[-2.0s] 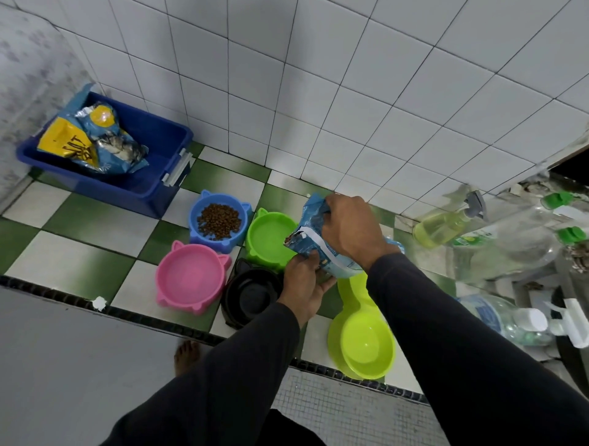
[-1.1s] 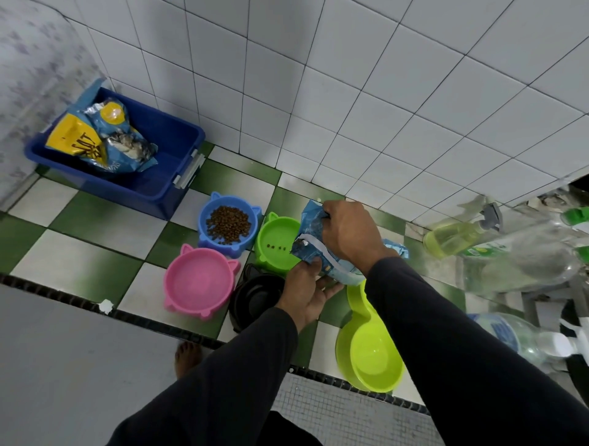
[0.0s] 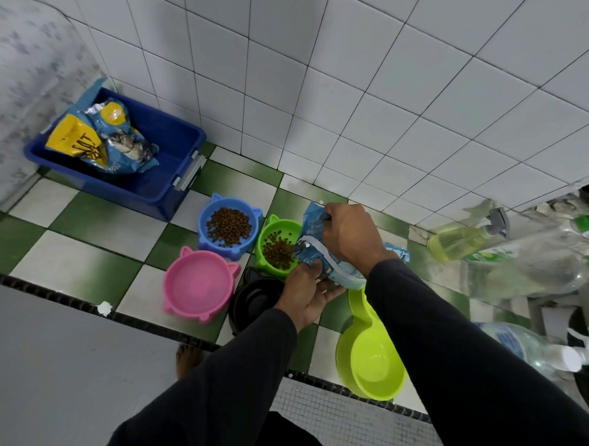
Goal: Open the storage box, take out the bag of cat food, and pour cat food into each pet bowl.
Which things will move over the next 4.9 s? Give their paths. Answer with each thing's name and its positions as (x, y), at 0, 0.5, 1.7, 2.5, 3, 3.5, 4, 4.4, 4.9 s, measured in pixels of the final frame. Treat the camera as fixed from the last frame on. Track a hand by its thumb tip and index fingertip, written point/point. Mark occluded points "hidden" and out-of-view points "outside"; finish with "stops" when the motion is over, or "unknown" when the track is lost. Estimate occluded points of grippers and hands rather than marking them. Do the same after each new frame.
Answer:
light blue cat food bag with white seam: (329, 250) (330, 251) (338, 253) (344, 276) (332, 316) (314, 339) (306, 340) (304, 339) (303, 335)
left hand: (323, 262)/(328, 256) (324, 263)/(330, 257) (326, 263)/(331, 256) (325, 278)/(323, 263) (312, 321)/(312, 303) (302, 346)/(305, 329) (294, 346)/(300, 332) stops
right hand: (325, 222)/(327, 224) (327, 224)/(327, 224) (351, 231)/(352, 235) (374, 257)/(370, 255) (365, 302)/(365, 309) (334, 328)/(337, 333) (318, 318)/(318, 324) (312, 312)/(312, 321) (307, 306)/(305, 311)

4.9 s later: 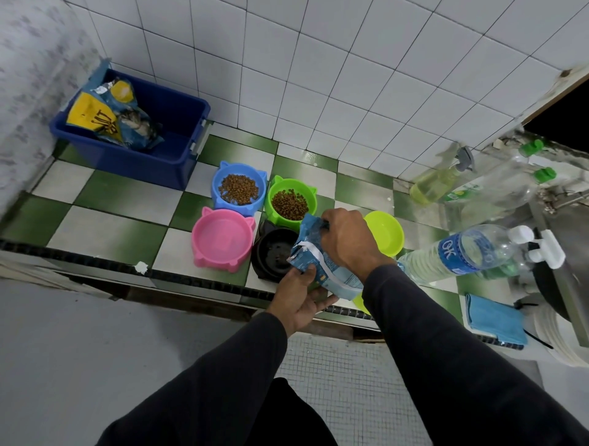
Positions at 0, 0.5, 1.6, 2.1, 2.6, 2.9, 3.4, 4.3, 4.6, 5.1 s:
light blue cat food bag with white seam: (324, 257) (325, 257) (326, 259) (328, 259) (330, 260) (333, 261) (336, 257) (271, 232) (263, 233) (259, 233)
left hand: (315, 267)/(320, 264) (316, 267)/(324, 263) (317, 267)/(324, 264) (316, 265)/(325, 265) (317, 265)/(324, 262) (320, 267)/(321, 257) (321, 260)/(316, 247) (263, 240)/(258, 225) (256, 241)/(258, 230) (252, 248)/(262, 237)
right hand: (326, 230)/(325, 233) (326, 230)/(325, 231) (327, 230)/(326, 230) (329, 229)/(329, 231) (336, 233)/(335, 239) (347, 237)/(342, 238) (354, 235)/(349, 227) (279, 205)/(273, 205) (262, 204)/(260, 203) (247, 201)/(250, 195)

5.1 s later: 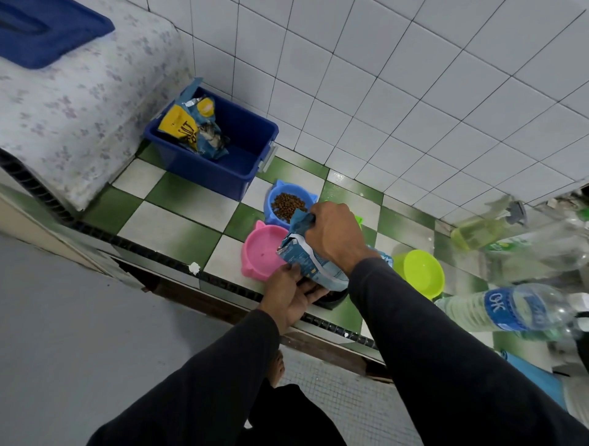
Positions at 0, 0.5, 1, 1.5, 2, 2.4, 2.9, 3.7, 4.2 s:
light blue cat food bag with white seam: (313, 255) (311, 257) (312, 257) (312, 256) (313, 256) (312, 253) (313, 253) (321, 253) (340, 252)
left hand: (302, 268)/(312, 259) (302, 269)/(312, 260) (305, 271)/(314, 261) (310, 268)/(315, 261) (310, 265)/(314, 259) (312, 262)/(315, 257) (305, 265)/(311, 258) (310, 262)/(310, 250) (318, 258)/(314, 242)
right hand: (311, 224)/(312, 219) (306, 226)/(310, 220) (306, 225)/(313, 221) (309, 225)/(313, 219) (311, 224)/(314, 220) (311, 217)/(314, 216) (312, 216)/(314, 214) (325, 223)/(328, 226) (348, 230)/(348, 231)

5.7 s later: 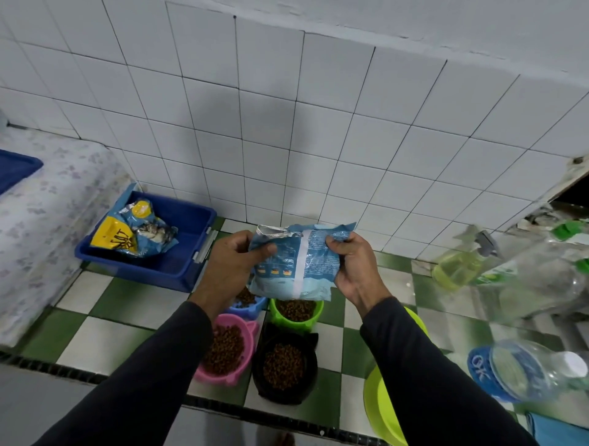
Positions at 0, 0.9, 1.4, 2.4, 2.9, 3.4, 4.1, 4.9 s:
light blue cat food bag with white seam: (297, 262) (235, 247) (185, 239) (183, 249) (193, 251) (183, 247) (202, 244) (202, 244)
blue storage box lid with handle: (13, 169) (13, 169) (13, 169) (13, 169) (13, 169) (13, 169) (13, 169) outside
left hand: (273, 246)/(270, 245) (197, 208)/(196, 218) (157, 192)/(151, 197) (175, 208)/(180, 207) (163, 225)/(174, 217) (146, 229)/(157, 218) (74, 210)/(85, 199) outside
right hand: (322, 245)/(323, 236) (244, 227)/(241, 218) (170, 216)/(173, 208) (160, 241)/(165, 235) (177, 239)/(184, 233) (165, 241)/(195, 204) (116, 221)/(138, 189) outside

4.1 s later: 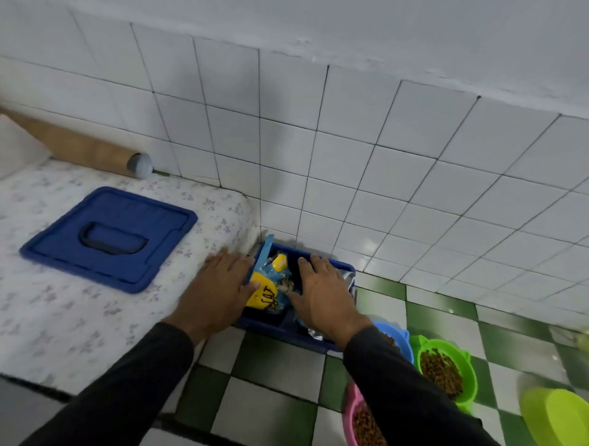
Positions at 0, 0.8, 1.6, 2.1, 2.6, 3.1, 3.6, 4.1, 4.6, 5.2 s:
blue storage box lid with handle: (111, 238) (112, 236) (124, 239) (168, 245) (267, 264) (299, 292) stops
left hand: (257, 280)/(249, 260) (74, 240)/(64, 218) (88, 223)/(82, 205) (135, 227)/(127, 207) (238, 240)/(231, 222) (248, 281)/(260, 254) (243, 279)/(252, 261) (243, 280)/(253, 262) (246, 276)/(252, 258) (244, 277)/(251, 263)
right hand: (289, 290)/(303, 253) (114, 263)/(148, 230) (123, 241)/(161, 219) (185, 237)/(214, 220) (293, 263)/(312, 247) (335, 310)/(344, 280) (338, 311)/(344, 290) (341, 308)/(345, 286) (348, 308)/(348, 286) (345, 308)/(350, 291)

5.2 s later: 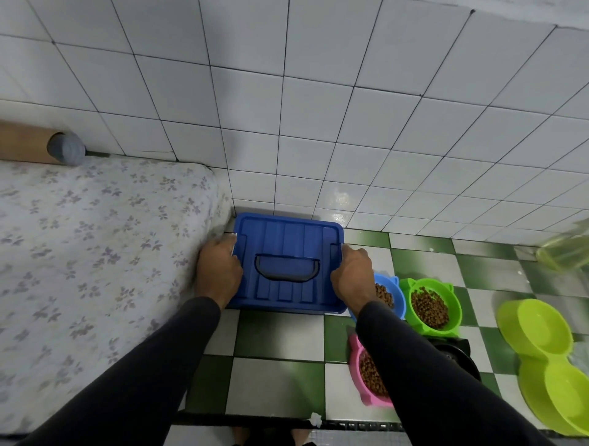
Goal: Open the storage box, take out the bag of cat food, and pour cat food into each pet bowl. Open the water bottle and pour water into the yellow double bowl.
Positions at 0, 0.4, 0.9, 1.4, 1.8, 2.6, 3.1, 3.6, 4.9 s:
left hand: (228, 259)/(232, 242) (234, 260)/(235, 245) (256, 263)/(241, 239) (267, 269)/(263, 248) (317, 272)/(317, 251) (534, 358)/(530, 330) outside outside outside
right hand: (338, 269)/(340, 252) (326, 270)/(332, 255) (322, 271)/(338, 250) (322, 278)/(333, 264) (381, 292)/(391, 292) outside outside outside outside

